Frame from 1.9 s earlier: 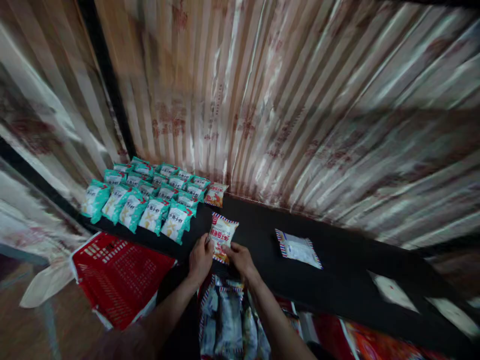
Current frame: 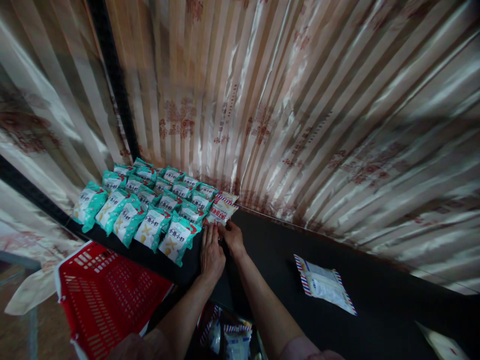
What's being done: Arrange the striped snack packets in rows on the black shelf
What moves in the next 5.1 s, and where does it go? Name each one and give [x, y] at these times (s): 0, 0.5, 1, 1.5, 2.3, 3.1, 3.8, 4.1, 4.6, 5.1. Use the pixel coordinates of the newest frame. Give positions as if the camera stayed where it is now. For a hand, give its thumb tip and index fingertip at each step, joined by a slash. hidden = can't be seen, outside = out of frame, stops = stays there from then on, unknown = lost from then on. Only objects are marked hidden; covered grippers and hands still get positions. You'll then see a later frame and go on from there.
striped red-and-white snack packet: [221, 212] [221, 213] [221, 212] [220, 213] [217, 221] stops
striped red-and-white snack packet: [238, 343] [238, 343] [238, 343] [238, 343] [238, 343] [225, 351] [228, 358] [224, 355] [224, 359] outside
left hand: [214, 246]/[217, 227] [215, 247]/[218, 225] [215, 246]/[218, 226] [216, 245]/[219, 226] [238, 308]/[252, 300] outside outside outside outside outside
right hand: [219, 224]/[219, 224] [222, 223]/[224, 221] [222, 225]/[222, 220] [223, 228]/[227, 221] [251, 304]/[244, 289] outside/[248, 359] outside outside outside outside

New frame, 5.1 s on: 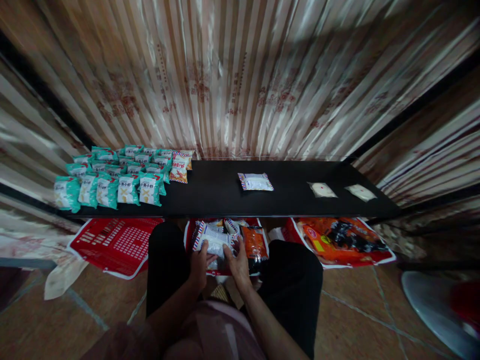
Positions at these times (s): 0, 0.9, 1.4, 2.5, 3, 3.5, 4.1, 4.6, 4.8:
striped red-and-white snack packet: [216, 242] [219, 242] [220, 245] [217, 251] [220, 254] [221, 254] [220, 246] [223, 243] [224, 242]
left hand: [207, 240]/[212, 246] [210, 243]/[206, 240] [207, 249]/[208, 237] [212, 266]/[222, 257] [217, 267]/[222, 253] [222, 253]/[224, 244] [227, 242]/[225, 237] [225, 238]/[222, 234] [223, 234]/[222, 229]
right hand: [226, 245]/[235, 236] [228, 242]/[229, 243] [225, 242]/[227, 243] [224, 242]/[225, 246] [226, 239]/[228, 250] unknown

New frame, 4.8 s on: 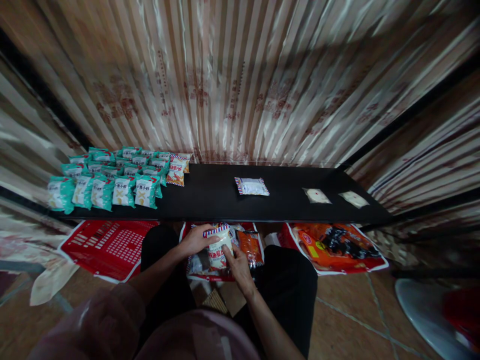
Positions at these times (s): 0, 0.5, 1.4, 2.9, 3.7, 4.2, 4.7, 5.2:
striped red-and-white snack packet: [219, 246] [220, 245] [214, 236] [194, 207] [184, 189] [180, 180] [178, 178] [177, 176]
left hand: [218, 238]/[217, 233] [215, 232]/[215, 231] [210, 227]/[210, 226] [187, 217]/[186, 210] [173, 204]/[174, 196] [175, 204]/[174, 191] [174, 200]/[172, 187] [173, 199]/[171, 185]
right hand: [223, 246]/[220, 244] [226, 241]/[221, 243] [216, 240]/[213, 234] [190, 217]/[191, 213] [180, 198]/[183, 196] [177, 189]/[179, 187] [176, 186]/[178, 184] [176, 185]/[180, 179]

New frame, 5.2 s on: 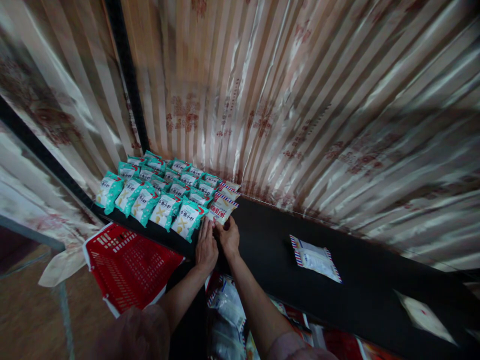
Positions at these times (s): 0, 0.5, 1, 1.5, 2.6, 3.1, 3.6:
left hand: [211, 239]/[212, 220] [210, 238]/[213, 219] [211, 238]/[213, 220] [217, 246]/[223, 237] [217, 304]/[216, 289] [229, 309]/[222, 303] [230, 306]/[222, 302]
right hand: [217, 223]/[223, 215] [218, 222]/[223, 211] [219, 223]/[226, 210] [234, 245]/[234, 234] [242, 329]/[241, 311] unknown

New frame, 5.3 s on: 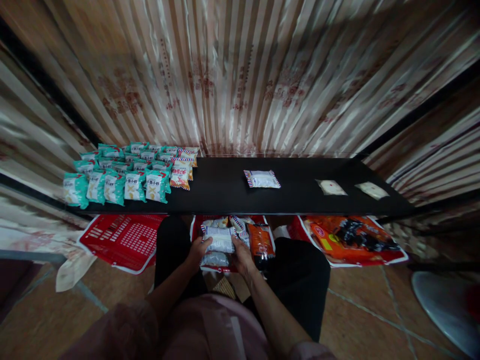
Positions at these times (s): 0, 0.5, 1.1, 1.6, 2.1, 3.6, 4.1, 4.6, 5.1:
striped red-and-white snack packet: [219, 239] [220, 241] [224, 243] [224, 245] [224, 246] [220, 240] [224, 238] [226, 233] [226, 227]
left hand: [213, 237]/[213, 239] [209, 241]/[206, 228] [220, 256]/[225, 246] [221, 261]/[227, 248] [223, 258]/[224, 247] [223, 236]/[221, 231] [220, 225]/[217, 221] [222, 228]/[222, 226] [222, 233]/[221, 227]

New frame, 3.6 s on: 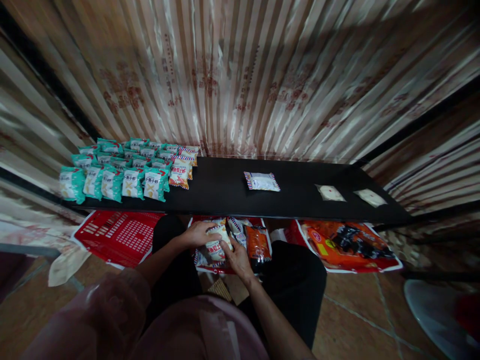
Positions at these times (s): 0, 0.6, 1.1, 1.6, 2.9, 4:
striped red-and-white snack packet: [217, 241] [221, 239] [224, 235] [224, 229] [189, 195] [178, 181]
left hand: [220, 237]/[219, 232] [218, 226]/[215, 222] [220, 229]/[220, 227] [220, 235]/[219, 228] [181, 202]/[180, 196] [178, 205]/[178, 192]
right hand: [222, 242]/[219, 239] [228, 234]/[222, 235] [232, 232]/[223, 235] unknown

